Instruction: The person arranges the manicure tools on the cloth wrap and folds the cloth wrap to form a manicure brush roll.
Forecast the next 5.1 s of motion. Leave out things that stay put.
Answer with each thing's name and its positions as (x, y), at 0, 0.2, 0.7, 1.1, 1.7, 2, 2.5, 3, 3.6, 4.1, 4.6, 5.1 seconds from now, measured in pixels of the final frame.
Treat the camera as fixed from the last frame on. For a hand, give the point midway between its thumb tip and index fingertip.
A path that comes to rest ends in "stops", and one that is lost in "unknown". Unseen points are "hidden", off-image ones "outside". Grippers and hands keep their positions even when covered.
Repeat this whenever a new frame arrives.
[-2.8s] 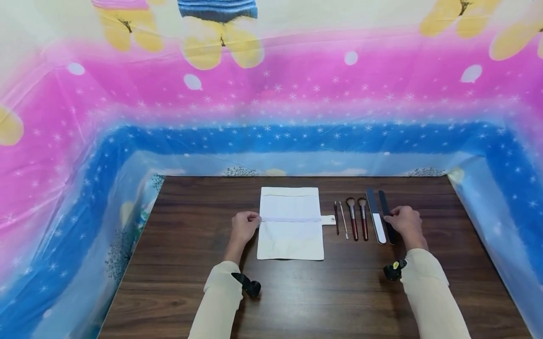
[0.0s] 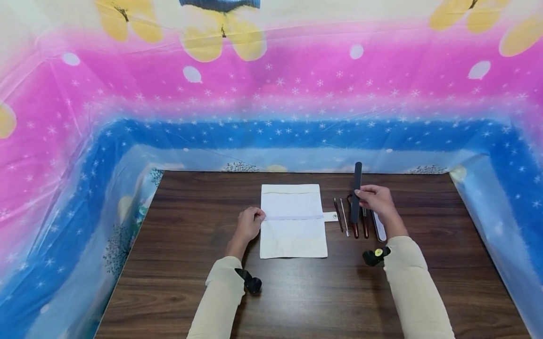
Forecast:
black nail file: (356, 192) (344, 193) (314, 197) (307, 197) (291, 188) (284, 185) (283, 188) (284, 192) (278, 199) (276, 199) (275, 207) (274, 208)
right hand: (348, 189) (336, 190) (308, 194) (301, 194) (286, 187) (279, 185) (277, 187) (278, 191) (274, 200) (273, 190) (272, 200) (272, 195)

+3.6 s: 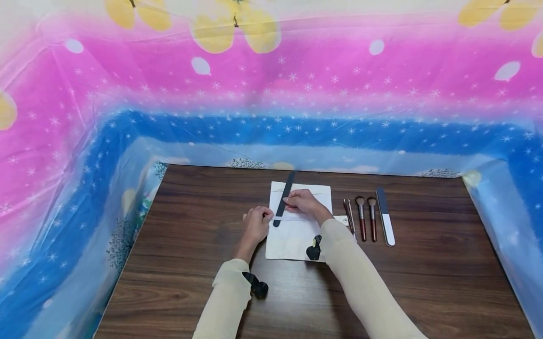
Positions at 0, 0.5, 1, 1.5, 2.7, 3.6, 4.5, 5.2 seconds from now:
black nail file: (284, 198) (282, 198) (281, 206) (280, 207) (280, 216) (280, 213) (281, 216) (280, 219)

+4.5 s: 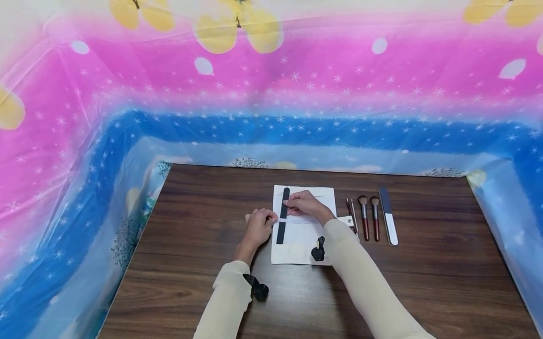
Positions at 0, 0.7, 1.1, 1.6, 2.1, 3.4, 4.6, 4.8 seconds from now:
left hand: (272, 216) (272, 216) (271, 216) (272, 215) (273, 216) (285, 219) stops
right hand: (280, 202) (279, 203) (279, 200) (278, 207) (300, 198) (382, 206) stops

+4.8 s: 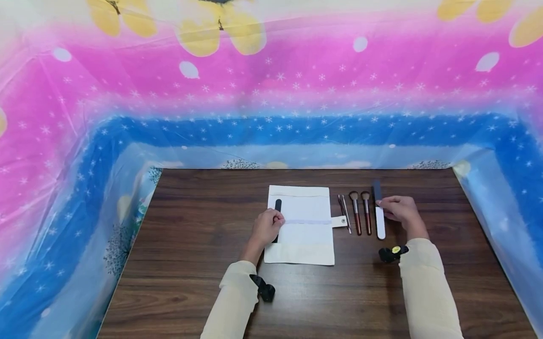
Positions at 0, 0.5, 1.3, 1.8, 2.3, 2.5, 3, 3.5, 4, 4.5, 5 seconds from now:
grey and white nail buffer: (379, 209) (372, 194) (337, 192) (315, 196) (301, 193) (298, 191) (294, 194) stops
right hand: (368, 200) (362, 187) (329, 185) (308, 188) (296, 185) (294, 183) (290, 186) (294, 187) stops

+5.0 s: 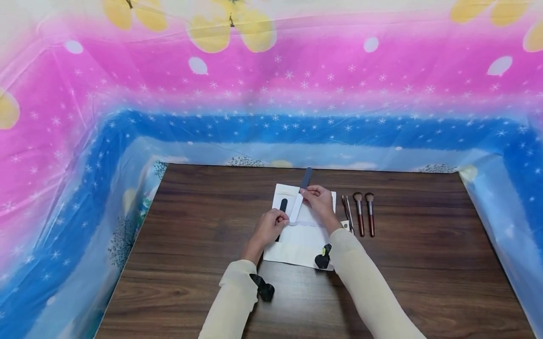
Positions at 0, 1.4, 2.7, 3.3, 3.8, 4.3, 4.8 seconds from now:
grey and white nail buffer: (300, 196) (295, 208) (294, 217) stops
right hand: (296, 189) (291, 200) (291, 200) (291, 199) (291, 204) (293, 196) (328, 190)

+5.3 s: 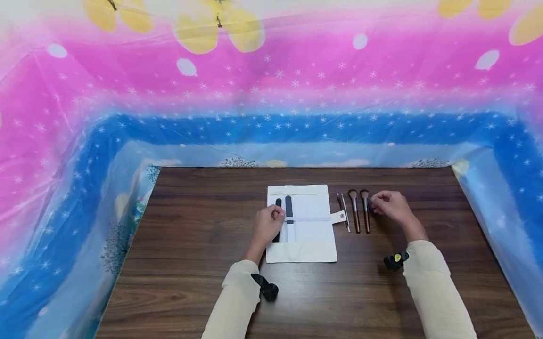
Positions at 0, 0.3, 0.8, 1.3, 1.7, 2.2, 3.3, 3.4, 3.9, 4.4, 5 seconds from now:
red-handled brush: (366, 211) (366, 211) (365, 210) (364, 209) (361, 198) (328, 189) (301, 199) (300, 202) (298, 206) (299, 214) (299, 220)
left hand: (278, 211) (284, 212) (294, 215) stops
right hand: (361, 198) (362, 202) (358, 205) (355, 206) (354, 193) (324, 183) (296, 195) (295, 197) (291, 195) (293, 202) (294, 208)

